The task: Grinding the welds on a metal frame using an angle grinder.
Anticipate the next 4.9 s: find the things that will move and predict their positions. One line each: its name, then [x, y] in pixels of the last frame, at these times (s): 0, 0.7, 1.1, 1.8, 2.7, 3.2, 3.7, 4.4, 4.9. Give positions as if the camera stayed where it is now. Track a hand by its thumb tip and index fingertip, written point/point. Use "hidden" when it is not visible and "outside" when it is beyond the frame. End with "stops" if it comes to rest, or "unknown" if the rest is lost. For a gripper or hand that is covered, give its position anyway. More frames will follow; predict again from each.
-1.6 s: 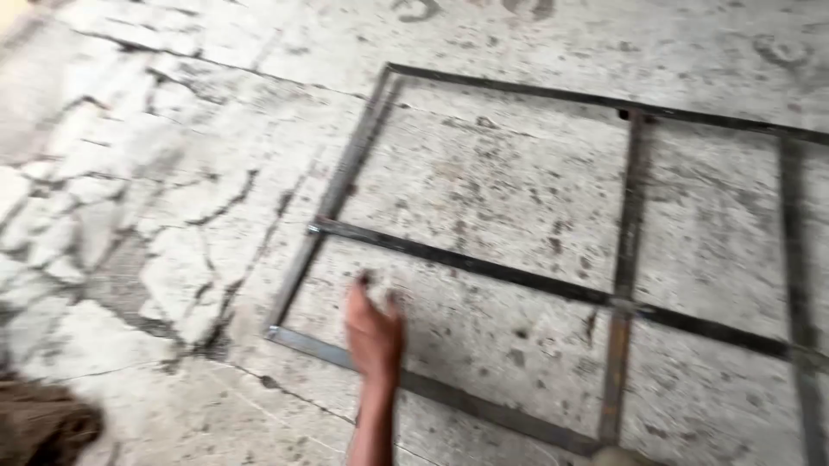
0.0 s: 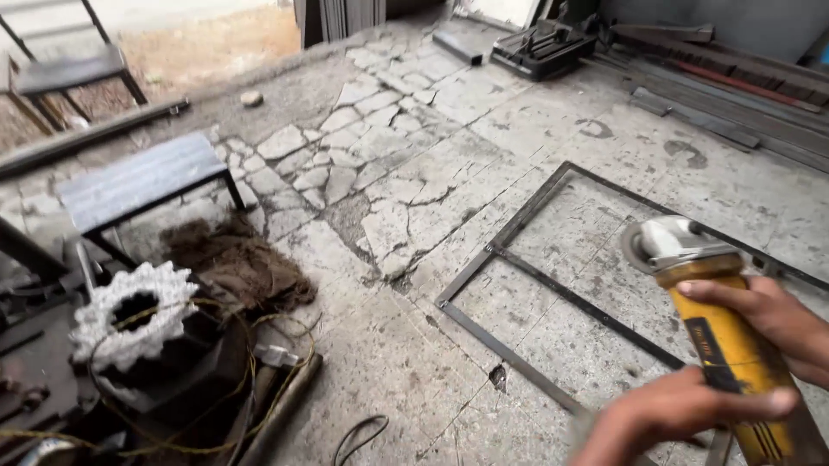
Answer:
yellow angle grinder: [720, 330] [494, 299] [486, 300] [485, 300] [480, 294] stops
left hand: [759, 443]/[731, 440] [540, 307]/[508, 314] [527, 309]/[501, 315] [530, 311]/[497, 321] [527, 308]/[484, 317] [533, 314]/[482, 318] [530, 316]/[484, 319] stops

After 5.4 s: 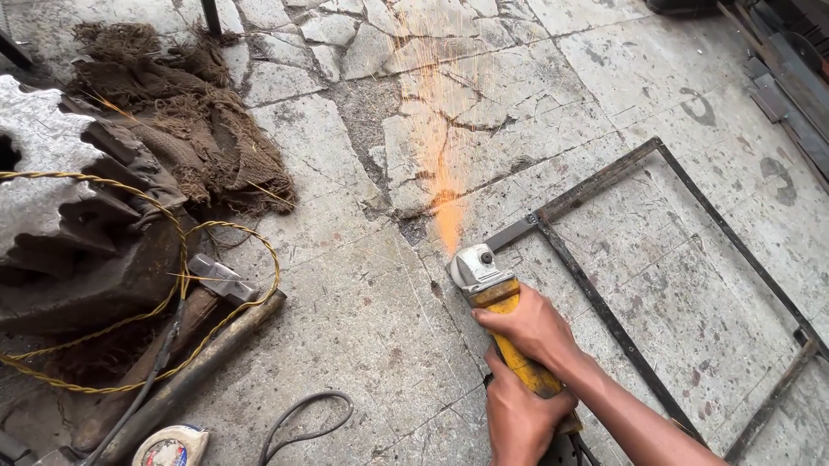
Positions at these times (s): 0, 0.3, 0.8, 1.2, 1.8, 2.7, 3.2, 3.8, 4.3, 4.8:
left hand: [575, 390]/[502, 343] [574, 387]/[502, 345] [575, 383]/[501, 343] [565, 392]/[491, 343] [554, 398]/[490, 349] [548, 397]/[491, 351] [548, 393]/[489, 345] [546, 397]/[492, 348] [560, 398]/[490, 358] [559, 396]/[488, 360]
right hand: [478, 318]/[497, 304] [478, 316]/[497, 306] [476, 316]/[498, 299] [472, 314]/[495, 298] [467, 314]/[494, 303] [470, 307]/[489, 299] [467, 307]/[489, 298] [468, 304]/[492, 295] [473, 307]/[490, 310] [468, 305]/[481, 311]

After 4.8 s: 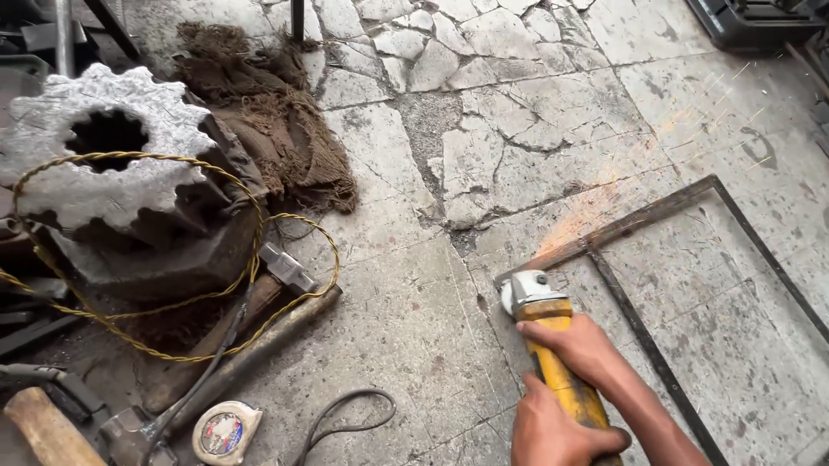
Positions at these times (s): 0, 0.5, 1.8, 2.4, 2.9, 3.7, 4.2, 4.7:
yellow angle grinder: [552, 344] [548, 340] [553, 337] [551, 339] [546, 341] [546, 334] [593, 330] [636, 290]
left hand: [614, 433]/[537, 386] [612, 430]/[537, 380] [598, 427]/[539, 371] [595, 428]/[533, 373] [596, 428]/[539, 376] [595, 425]/[535, 369] [615, 422]/[564, 348] [667, 348]/[617, 315]
right hand: [520, 328]/[530, 335] [522, 328]/[534, 333] [521, 326]/[540, 325] [517, 327]/[537, 321] [517, 328]/[538, 320] [515, 324]/[530, 323] [578, 315]/[581, 319] [621, 280]/[619, 297]

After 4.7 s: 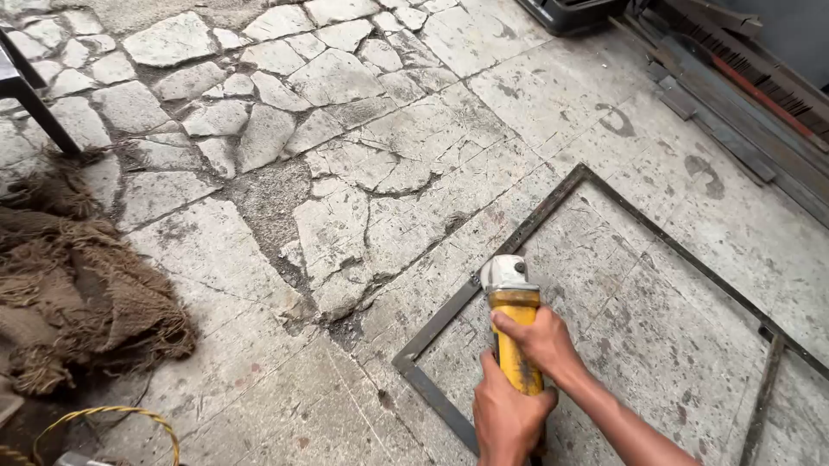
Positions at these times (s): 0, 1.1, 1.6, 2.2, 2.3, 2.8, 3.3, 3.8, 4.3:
yellow angle grinder: [516, 326] [504, 322] [504, 322] [500, 320] stops
left hand: [555, 392]/[503, 365] [538, 383]/[492, 354] [534, 385]/[490, 354] [534, 381]/[483, 352] [534, 381]/[484, 351] [534, 377]/[484, 352] [535, 377]/[481, 349] stops
right hand: [501, 317]/[509, 329] [489, 318]/[498, 316] [487, 320]/[499, 320] [485, 315]/[496, 317] [483, 316]/[492, 315] [482, 312]/[494, 314] [483, 307]/[494, 308] [482, 306]/[494, 314] [486, 308]/[497, 314]

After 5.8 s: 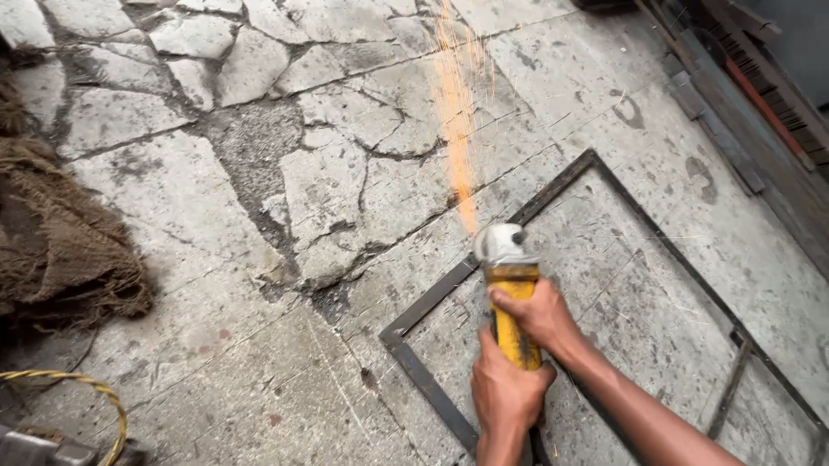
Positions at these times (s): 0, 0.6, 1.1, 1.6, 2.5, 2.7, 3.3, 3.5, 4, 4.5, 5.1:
right hand: [497, 296]/[502, 293] [494, 293]/[502, 285] [495, 292]/[503, 288] [497, 299]/[503, 297] [499, 296]/[506, 297] [505, 288]/[512, 297] [504, 292]/[510, 297] [506, 286]/[512, 295] [510, 282]/[518, 297] [511, 284]/[517, 293] [509, 290]/[516, 295]

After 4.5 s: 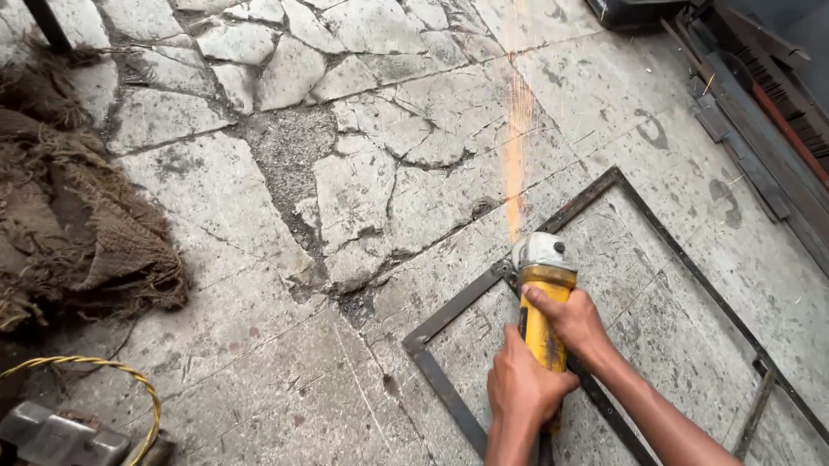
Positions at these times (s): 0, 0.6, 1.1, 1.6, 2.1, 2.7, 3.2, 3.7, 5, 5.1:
right hand: [530, 296]/[534, 306] [527, 303]/[534, 308] [525, 303]/[532, 310] [526, 303]/[532, 308] [521, 301]/[527, 305] [514, 307]/[520, 307] stops

